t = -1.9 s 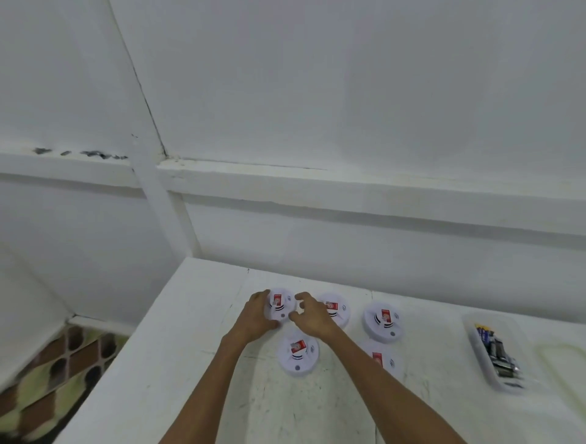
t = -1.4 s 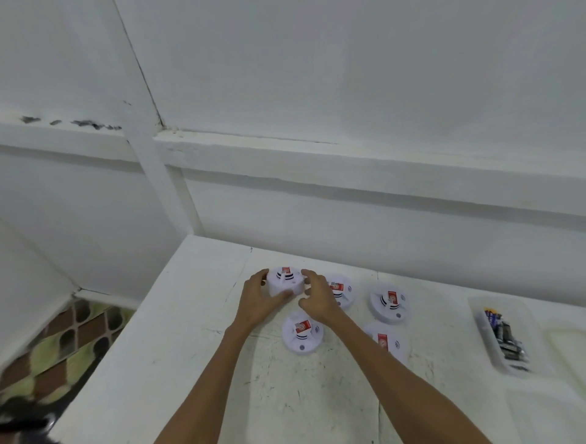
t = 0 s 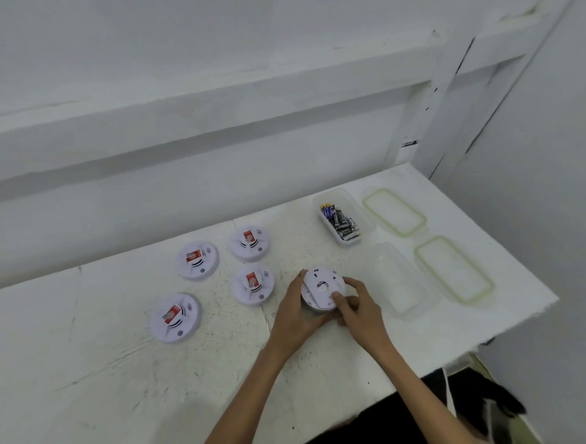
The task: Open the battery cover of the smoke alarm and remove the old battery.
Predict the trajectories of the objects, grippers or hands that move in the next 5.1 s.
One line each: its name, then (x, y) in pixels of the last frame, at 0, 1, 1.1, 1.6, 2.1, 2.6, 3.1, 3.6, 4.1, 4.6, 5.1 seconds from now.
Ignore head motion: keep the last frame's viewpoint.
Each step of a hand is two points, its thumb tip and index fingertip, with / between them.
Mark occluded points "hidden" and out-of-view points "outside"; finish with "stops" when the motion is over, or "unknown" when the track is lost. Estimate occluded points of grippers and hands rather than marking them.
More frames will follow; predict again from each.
round white smoke alarm: (322, 289) (320, 291) (320, 291) (314, 294) (307, 295) (302, 291) (300, 290) (304, 285) stops
white plastic battery cover: (323, 287) (316, 278) (316, 276) (308, 278) (304, 283) (333, 290) (342, 287) (339, 289) (335, 291) stops
black AA battery: hidden hidden hidden hidden hidden (302, 278) (301, 277) (312, 276) stops
left hand: (338, 309)/(314, 273) (328, 307)/(307, 274) (327, 306)/(310, 271) (321, 309)/(303, 279) (321, 314)/(288, 275) (310, 317)/(285, 278) (319, 314)/(277, 281) (321, 304)/(284, 271) stops
right hand: (335, 293)/(341, 280) (312, 304)/(329, 277) (312, 303)/(329, 277) (308, 314)/(325, 280) (303, 314)/(321, 287) (349, 294)/(350, 289) (341, 317)/(344, 294) (317, 284)/(313, 270) (323, 274)/(316, 270) (311, 266)/(315, 269) (312, 274)/(314, 271)

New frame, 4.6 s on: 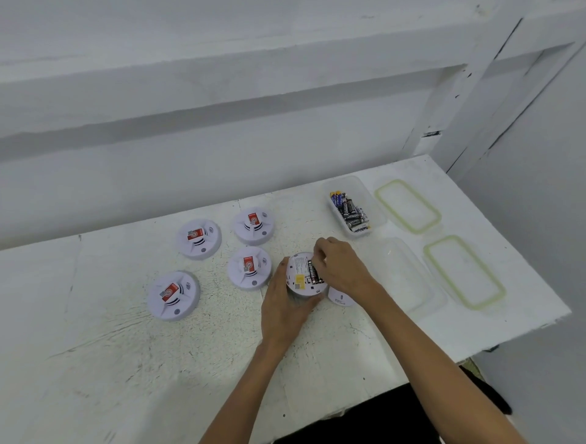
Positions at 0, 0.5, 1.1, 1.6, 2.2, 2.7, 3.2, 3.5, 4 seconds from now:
round white smoke alarm: (307, 275) (308, 275) (308, 276) (308, 275) (308, 276) (308, 273) (316, 263) (317, 263) (317, 274)
black AA battery: (317, 272) (317, 270) (369, 246) (381, 266) hidden hidden hidden hidden hidden
black AA battery: (311, 272) (311, 274) (313, 273) (312, 272) (313, 273) (311, 273) (313, 259) (313, 259) (312, 270)
right hand: (316, 255)/(319, 258) (316, 264)/(318, 260) (370, 235)/(372, 230) (374, 265)/(372, 261) (366, 249)/(361, 245) (316, 283)/(315, 271) (316, 281)/(316, 274) (314, 285)/(318, 268) (312, 277)/(317, 257)

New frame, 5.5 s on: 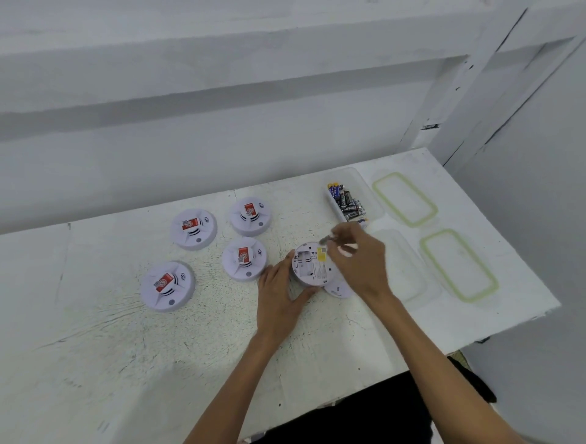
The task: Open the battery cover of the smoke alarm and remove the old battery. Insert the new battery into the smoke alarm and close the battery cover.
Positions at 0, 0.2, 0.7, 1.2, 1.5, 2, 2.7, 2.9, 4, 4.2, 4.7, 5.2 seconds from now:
black AA battery: (326, 240) (379, 235) (379, 265) stops
black and silver AA battery: hidden hidden hidden hidden hidden (347, 200) (312, 256) (311, 258) (309, 262) (308, 260) (314, 266) (314, 266)
right hand: (330, 244)/(333, 236) (381, 236)/(392, 232) (379, 261)/(383, 253) (380, 224)/(379, 228) (358, 205)/(355, 198) (347, 210)/(345, 191) (312, 269)/(307, 250) (313, 271)/(305, 256) (318, 239)/(307, 235) (315, 248)/(308, 236) (325, 264)/(341, 274) (362, 204)/(348, 200)

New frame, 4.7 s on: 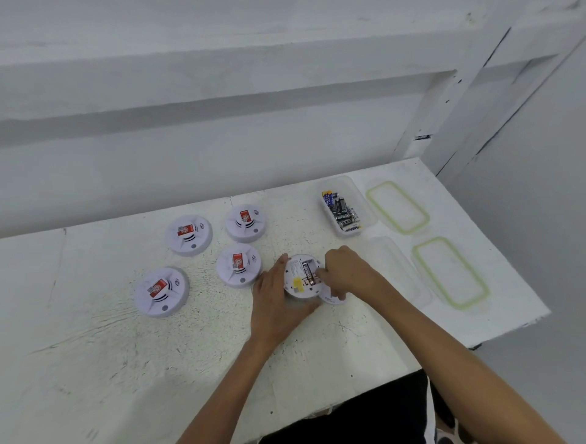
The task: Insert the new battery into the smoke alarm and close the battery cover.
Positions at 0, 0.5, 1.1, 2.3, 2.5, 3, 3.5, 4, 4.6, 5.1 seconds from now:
round white smoke alarm: (304, 276) (303, 275) (304, 275) (303, 275) (303, 275) (302, 273) (293, 271) (291, 270) (302, 274) (305, 273)
white plastic battery cover: (332, 295) (332, 295) (332, 295) (332, 295) (332, 295) (332, 295) (330, 283) (325, 286) (300, 277) (305, 280)
black and silver AA battery: (308, 273) (308, 273) (308, 272) (308, 273) (307, 270) (306, 271) (298, 269) (296, 269) hidden hidden
black and silver AA battery: hidden hidden (337, 208) (313, 272) (313, 271) (313, 270) (304, 269) (303, 268) hidden hidden
left hand: (321, 296)/(287, 258) (315, 295)/(284, 258) (316, 293)/(284, 258) (315, 294)/(287, 260) (314, 293)/(286, 258) (313, 290)/(283, 257) (305, 291)/(271, 258) (303, 292)/(268, 257) (315, 295)/(281, 255) (316, 293)/(280, 257)
right hand: (319, 270)/(335, 280) (356, 212)/(342, 208) (339, 214)/(332, 209) (313, 264)/(314, 266) (313, 271)/(317, 268) (327, 272)/(323, 252) (314, 285)/(347, 271) (316, 297)/(341, 275) (307, 288)/(308, 250) (313, 290)/(313, 252)

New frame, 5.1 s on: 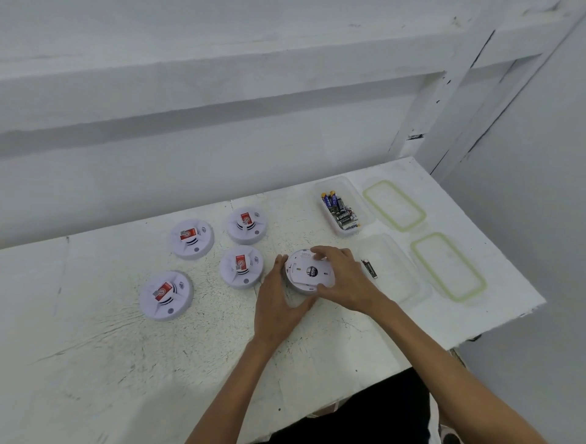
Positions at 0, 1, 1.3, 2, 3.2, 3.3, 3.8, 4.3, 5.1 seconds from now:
round white smoke alarm: (307, 272) (307, 270) (307, 271) (308, 271) (307, 270) (306, 270) (311, 263) (307, 252) (308, 241)
white plastic battery cover: (311, 271) (311, 267) (311, 264) (312, 257) (317, 266) (316, 267) hidden hidden hidden
left hand: (318, 290)/(282, 257) (315, 287)/(282, 257) (313, 289)/(281, 258) (320, 286)/(290, 260) (314, 298)/(285, 258) (314, 298)/(283, 254) (308, 285)/(288, 259) (294, 265)/(285, 247) (293, 244)/(288, 234)
right hand: (316, 288)/(314, 251) (309, 284)/(315, 240) (308, 292)/(313, 250) (302, 280)/(318, 259) (299, 293)/(307, 252) (299, 290)/(307, 252) (327, 250)/(317, 264) (329, 253)/(318, 256) (325, 238)/(314, 244)

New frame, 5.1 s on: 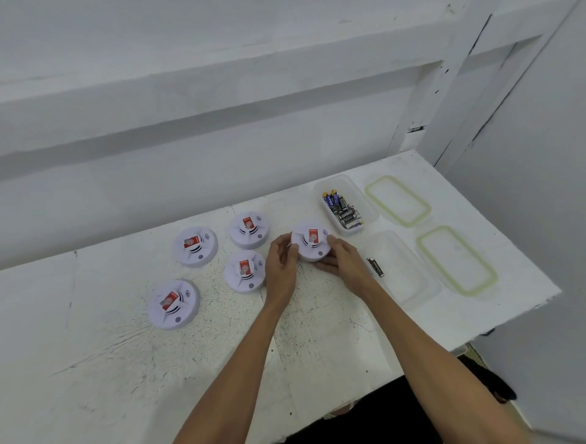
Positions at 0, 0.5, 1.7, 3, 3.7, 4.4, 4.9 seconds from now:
left hand: (296, 245)/(291, 236) (313, 258)/(294, 231) (312, 256)/(293, 232) (292, 244)/(291, 229) stops

